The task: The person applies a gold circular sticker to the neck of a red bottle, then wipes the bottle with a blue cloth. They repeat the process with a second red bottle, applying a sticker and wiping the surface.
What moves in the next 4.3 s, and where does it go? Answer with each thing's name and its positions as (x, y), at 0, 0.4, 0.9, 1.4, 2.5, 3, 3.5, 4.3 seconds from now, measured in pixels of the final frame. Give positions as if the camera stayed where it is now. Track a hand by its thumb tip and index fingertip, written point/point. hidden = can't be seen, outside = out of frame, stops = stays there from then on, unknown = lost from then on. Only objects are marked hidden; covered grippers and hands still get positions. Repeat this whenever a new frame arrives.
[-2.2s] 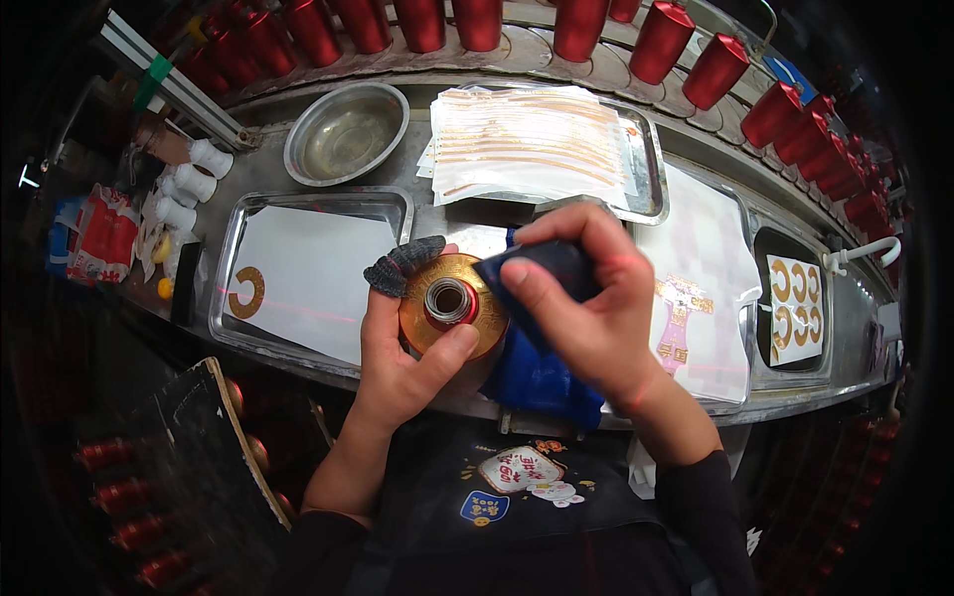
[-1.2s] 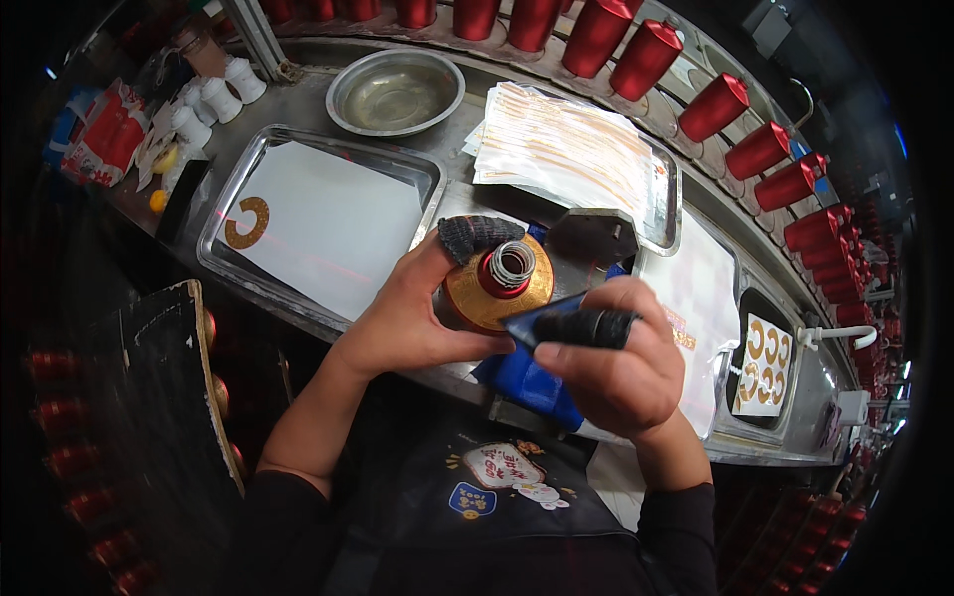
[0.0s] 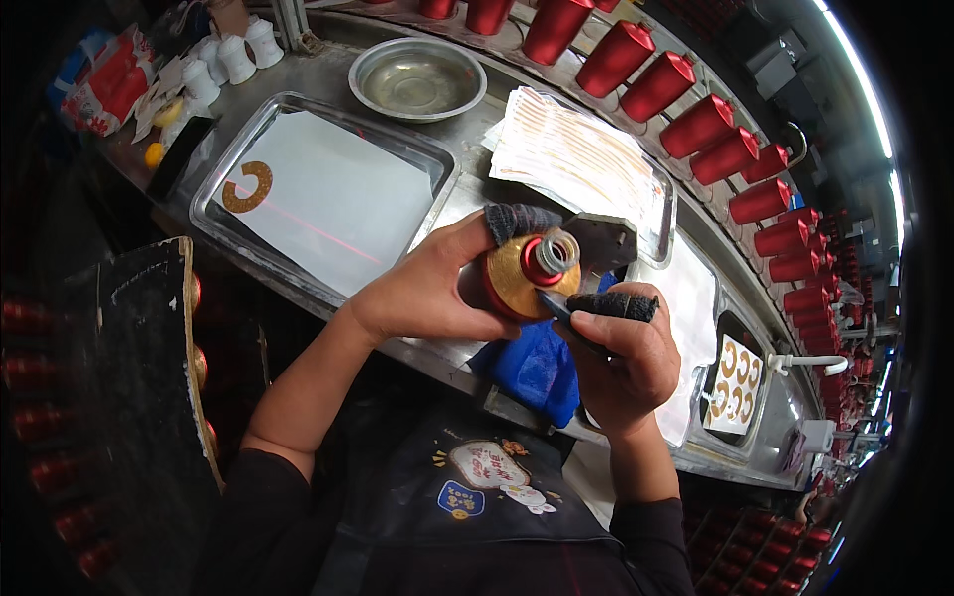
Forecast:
red bottle with gold shoulder: (519, 280) (526, 292) (555, 279) (543, 285) (525, 284) (504, 274) (492, 264) (509, 258)
dark blue scraper: (566, 314) (544, 320) (542, 316) (514, 315) (591, 239) (572, 245) (568, 226) (570, 196)
left hand: (529, 333)/(538, 217) (549, 348)/(543, 243) (544, 343)/(517, 225) (528, 324)/(501, 235) (483, 368)/(484, 223) (482, 348)/(499, 226) (501, 351)/(482, 216) (525, 342)/(507, 223)
right hand: (554, 328)/(579, 323) (542, 342)/(558, 331) (541, 347)/(551, 332) (507, 353)/(512, 339) (577, 234)/(591, 221) (549, 241)/(564, 226) (538, 221)/(554, 204) (553, 189)/(563, 178)

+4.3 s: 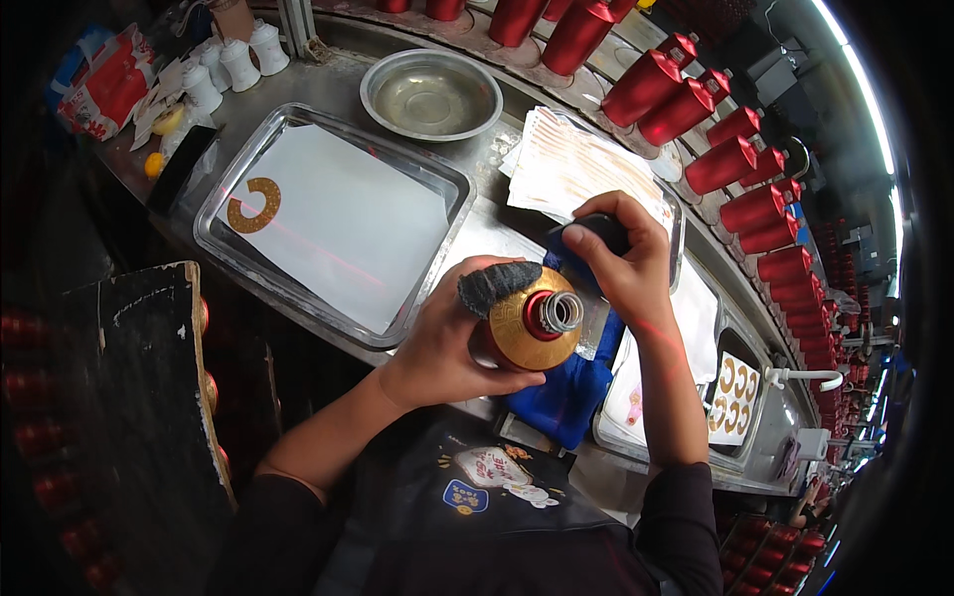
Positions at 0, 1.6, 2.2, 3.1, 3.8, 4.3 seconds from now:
red bottle with gold shoulder: (528, 323) (594, 383) (591, 359) stops
dark blue scraper: (587, 241) (600, 412) (624, 372) (660, 301) hidden hidden
left hand: (534, 379)/(524, 270) (626, 366)/(587, 298) (604, 323)/(553, 263) (662, 207)/(664, 179) (538, 407)/(539, 365) (519, 396)/(534, 332)
right hand: (571, 235)/(581, 222) (569, 427)/(594, 377) (582, 401)/(596, 360) (663, 253)/(667, 216) (587, 432)/(589, 439) (578, 428)/(579, 432)

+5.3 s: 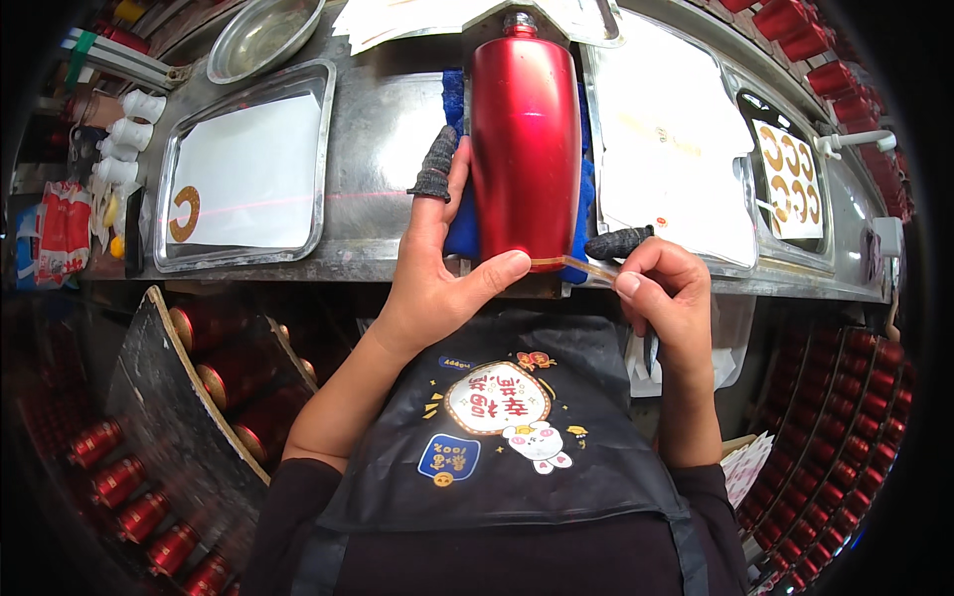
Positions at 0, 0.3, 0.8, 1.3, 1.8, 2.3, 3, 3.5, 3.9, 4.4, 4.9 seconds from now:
dark blue scraper: (650, 349) (653, 342) (647, 345) (646, 345) (640, 347) (626, 337) (614, 322) (607, 318) (596, 314) (612, 326) (617, 320)
thin gold sticker strip: (563, 264) (564, 268) (552, 270) (557, 272) (556, 272) (541, 266) (537, 256) (543, 253) (516, 252) (519, 257) (530, 255)
left hand: (524, 262)/(457, 143) (525, 267)/(459, 144) (496, 262)/(448, 145) (509, 265)/(451, 146) (503, 263)/(453, 151) (503, 279)/(449, 178) (486, 298)/(479, 265) (491, 290)/(494, 265) (516, 272)/(522, 253) (479, 281)/(456, 233) (487, 286)/(492, 258)
right hand: (618, 277)/(626, 288) (628, 272)/(634, 285) (618, 277)/(626, 287) (620, 274)/(625, 285) (617, 276)/(622, 287) (601, 265)/(609, 276) (587, 255)/(593, 262) (577, 247)/(586, 255) (570, 247)/(579, 255) (575, 267)/(585, 271) (579, 259)/(591, 261)

